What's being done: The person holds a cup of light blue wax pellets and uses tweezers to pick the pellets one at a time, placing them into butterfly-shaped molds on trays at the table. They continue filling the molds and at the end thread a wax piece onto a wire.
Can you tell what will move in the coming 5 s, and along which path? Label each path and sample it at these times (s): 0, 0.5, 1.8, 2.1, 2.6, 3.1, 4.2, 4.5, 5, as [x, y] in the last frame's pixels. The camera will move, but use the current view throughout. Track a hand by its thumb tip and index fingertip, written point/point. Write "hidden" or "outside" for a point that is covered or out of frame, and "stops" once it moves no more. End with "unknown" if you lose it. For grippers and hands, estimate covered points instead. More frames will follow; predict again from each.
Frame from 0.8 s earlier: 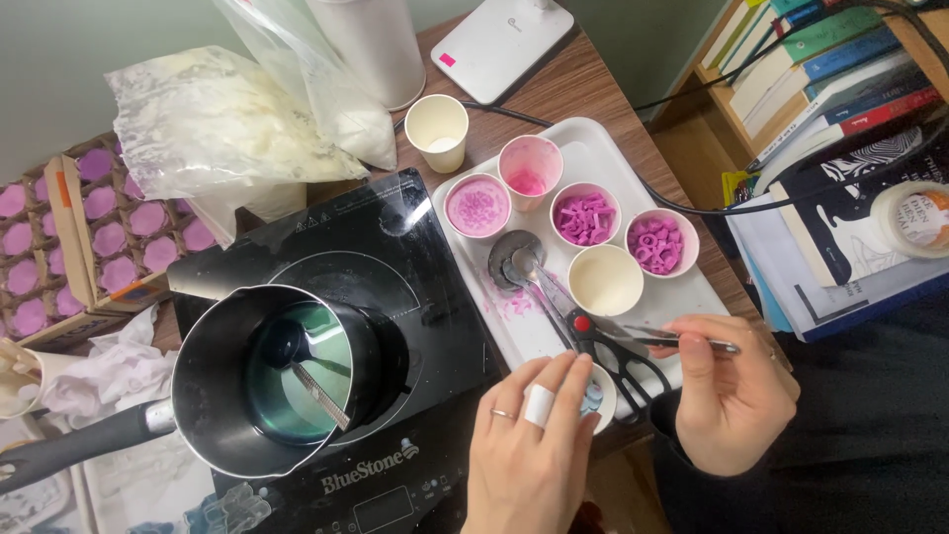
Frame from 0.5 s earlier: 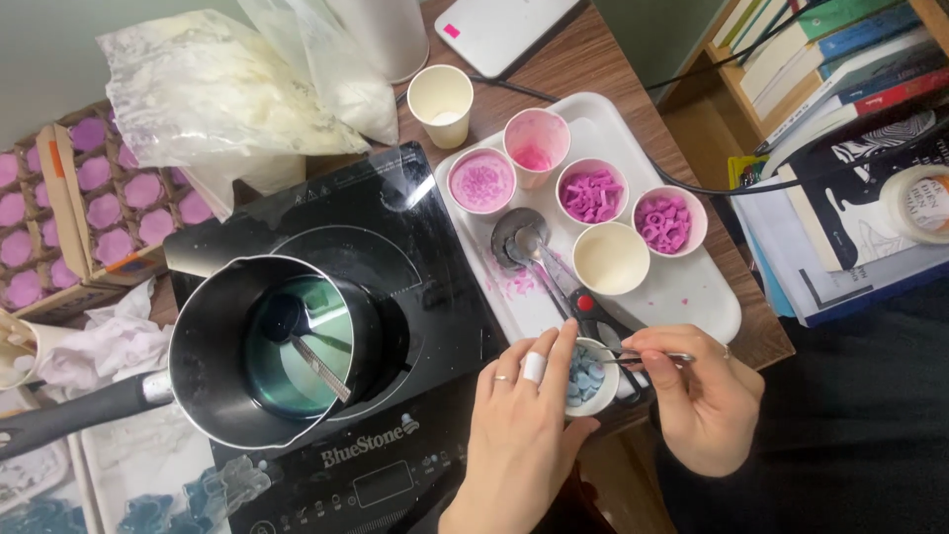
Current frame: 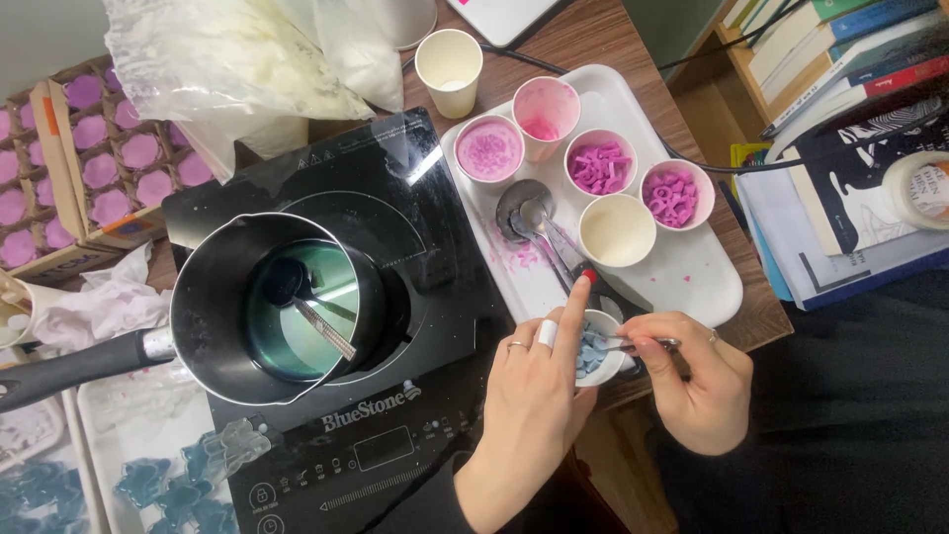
white paper cup of light blue wax pellets: [592, 349] [598, 366] [546, 423] [543, 426] [547, 402] [553, 414] [557, 409] [547, 406] [546, 418]
metal tweezers: [638, 344] [663, 426] [593, 449] [614, 476] [621, 429] [626, 395] [623, 443] [568, 450] [617, 446]
left hand: [584, 390]/[577, 280] [596, 415]/[569, 351] [577, 465]/[485, 422] [572, 475]/[491, 406] [574, 468]/[528, 421] [574, 455]/[510, 393] [576, 453]/[517, 385] [578, 453]/[501, 393] [577, 462]/[486, 404]
right hand: [635, 333]/[635, 323] [678, 414]/[681, 396] [601, 482]/[610, 454] [641, 500]/[637, 464] [540, 480]/[542, 464] [630, 369]/[619, 372] [627, 420]/[630, 407] [569, 456]/[584, 442] [625, 439]/[637, 415]

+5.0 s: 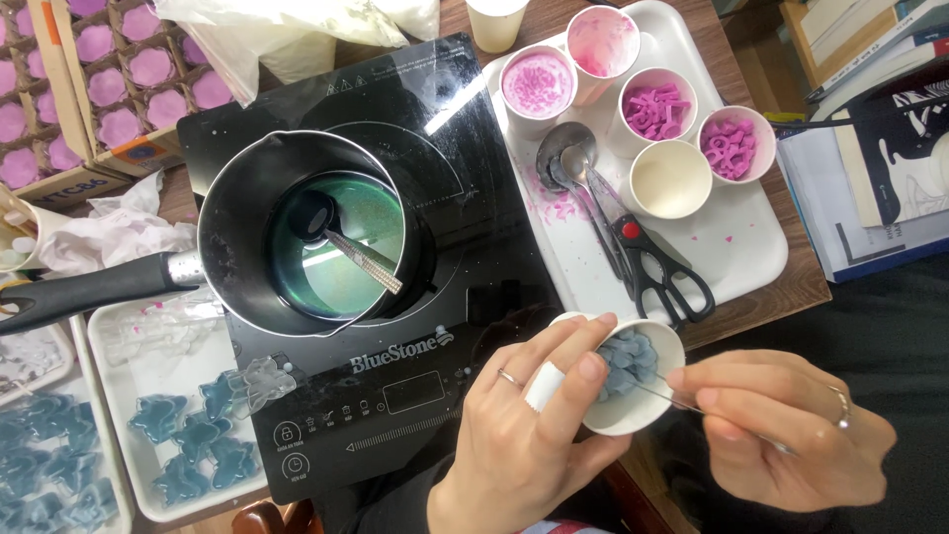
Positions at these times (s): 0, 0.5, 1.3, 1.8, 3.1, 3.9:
white paper cup of light blue wax pellets: [629, 372] [631, 376] [634, 334] [651, 299] [565, 376] hidden
metal tweezers: [700, 411] [664, 389] [752, 344] [774, 324] [597, 466] outside
light blue wax pellet: hidden hidden [643, 336] [669, 310] [466, 473] outside
left hand: [633, 422]/[592, 347] [641, 422]/[607, 352] [628, 378]/[602, 255] [631, 349]/[638, 234] [472, 504]/[436, 475] outside
right hand: [716, 405]/[723, 381] [670, 389]/[680, 371] [805, 338]/[792, 317] [830, 320]/[812, 303] [637, 481]/[637, 425] outside

